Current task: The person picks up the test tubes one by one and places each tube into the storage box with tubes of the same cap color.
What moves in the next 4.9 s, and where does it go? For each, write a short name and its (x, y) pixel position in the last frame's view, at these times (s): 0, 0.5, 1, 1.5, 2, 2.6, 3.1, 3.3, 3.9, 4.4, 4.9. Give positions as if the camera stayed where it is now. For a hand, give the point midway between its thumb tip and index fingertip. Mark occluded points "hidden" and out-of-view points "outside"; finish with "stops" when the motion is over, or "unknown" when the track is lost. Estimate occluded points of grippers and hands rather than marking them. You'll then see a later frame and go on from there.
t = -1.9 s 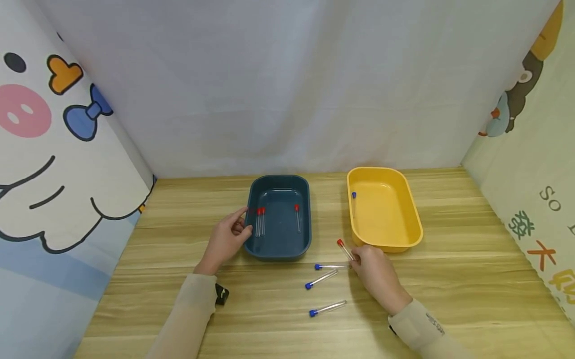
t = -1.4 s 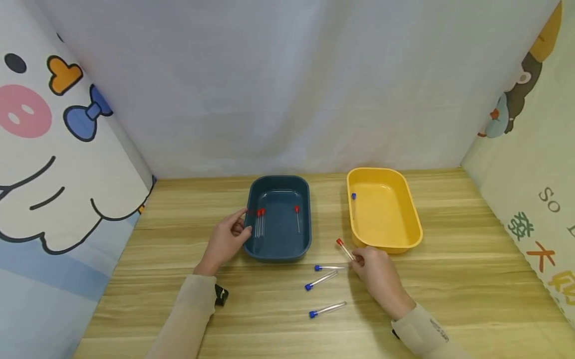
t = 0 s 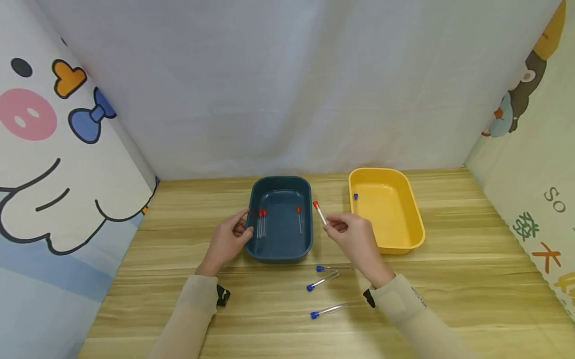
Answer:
red-capped test tube: (321, 214) (301, 206) (286, 206) (275, 210) (274, 217) (272, 221) stops
right hand: (319, 222) (299, 212) (284, 211) (272, 213) (271, 217) (270, 223) (266, 221) (265, 217) (271, 207) (292, 202) (311, 198)

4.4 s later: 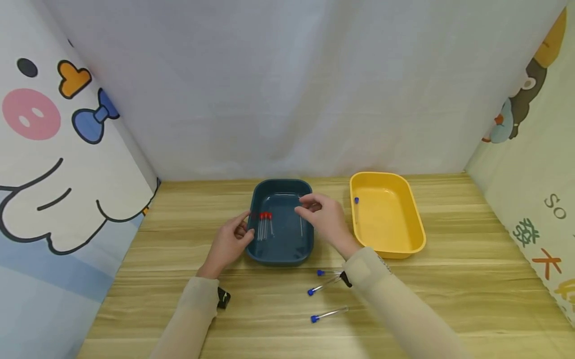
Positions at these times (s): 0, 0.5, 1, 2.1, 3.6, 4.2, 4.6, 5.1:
left hand: (251, 219) (251, 219) (252, 220) (256, 217) (287, 234) (299, 250) (306, 259) (313, 271)
right hand: (293, 204) (313, 201) (337, 203) (375, 202) (401, 210) stops

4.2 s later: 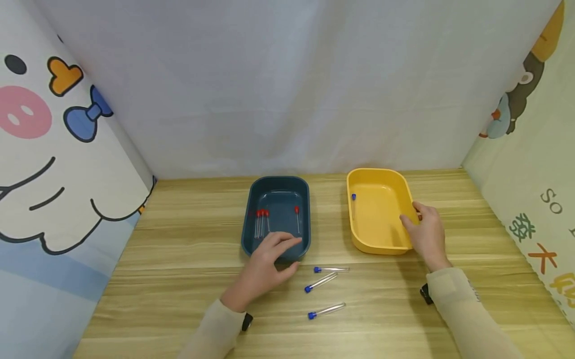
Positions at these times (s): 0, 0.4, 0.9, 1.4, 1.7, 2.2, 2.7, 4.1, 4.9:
blue-capped test tube: (321, 281) (321, 281) (321, 281) (321, 281) (321, 281) (322, 281) (325, 285) (318, 249) (317, 241)
left hand: (296, 248) (302, 257) (310, 268) (312, 277) (309, 281) (310, 280) (311, 278) (309, 249) (306, 239)

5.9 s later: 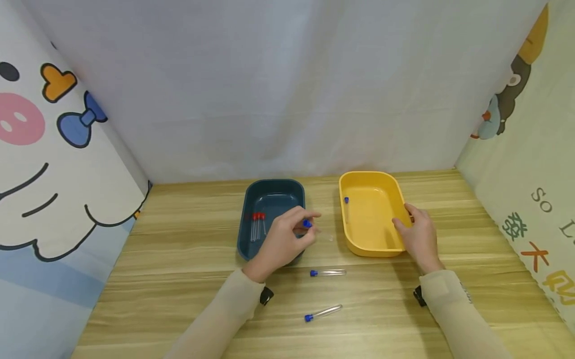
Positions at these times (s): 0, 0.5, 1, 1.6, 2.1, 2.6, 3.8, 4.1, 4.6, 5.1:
blue-capped test tube: (315, 228) (318, 220) (332, 214) (349, 210) (359, 211) (370, 211) (382, 223) (389, 225) stops
left hand: (313, 222) (317, 216) (327, 209) (344, 206) (354, 208) (363, 207) (375, 216) (375, 213) (378, 214) (378, 207)

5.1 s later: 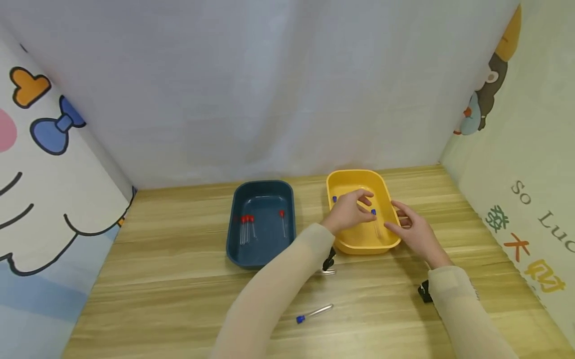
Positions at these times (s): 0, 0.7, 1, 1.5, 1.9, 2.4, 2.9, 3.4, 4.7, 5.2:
blue-capped test tube: (327, 272) (327, 272) (327, 272) (327, 272) (327, 272) (327, 272) (327, 272) (317, 276) (315, 276) (314, 271)
left hand: (366, 205) (354, 201) (348, 202) (338, 210) (330, 218) (326, 238) (319, 253) (315, 264) (320, 274) (319, 271)

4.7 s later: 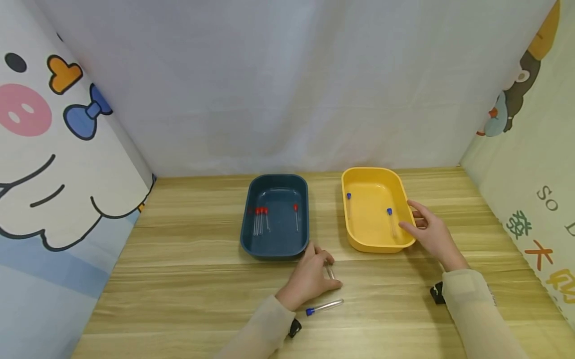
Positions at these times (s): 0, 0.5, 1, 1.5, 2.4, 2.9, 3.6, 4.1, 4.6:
blue-capped test tube: (329, 269) (328, 264) (328, 266) (340, 260) (354, 223) (365, 217) (378, 214) (383, 216) (386, 215)
left hand: (331, 269) (330, 267) (329, 261) (339, 256) (353, 220) (362, 215) (372, 212) (378, 214) (381, 213)

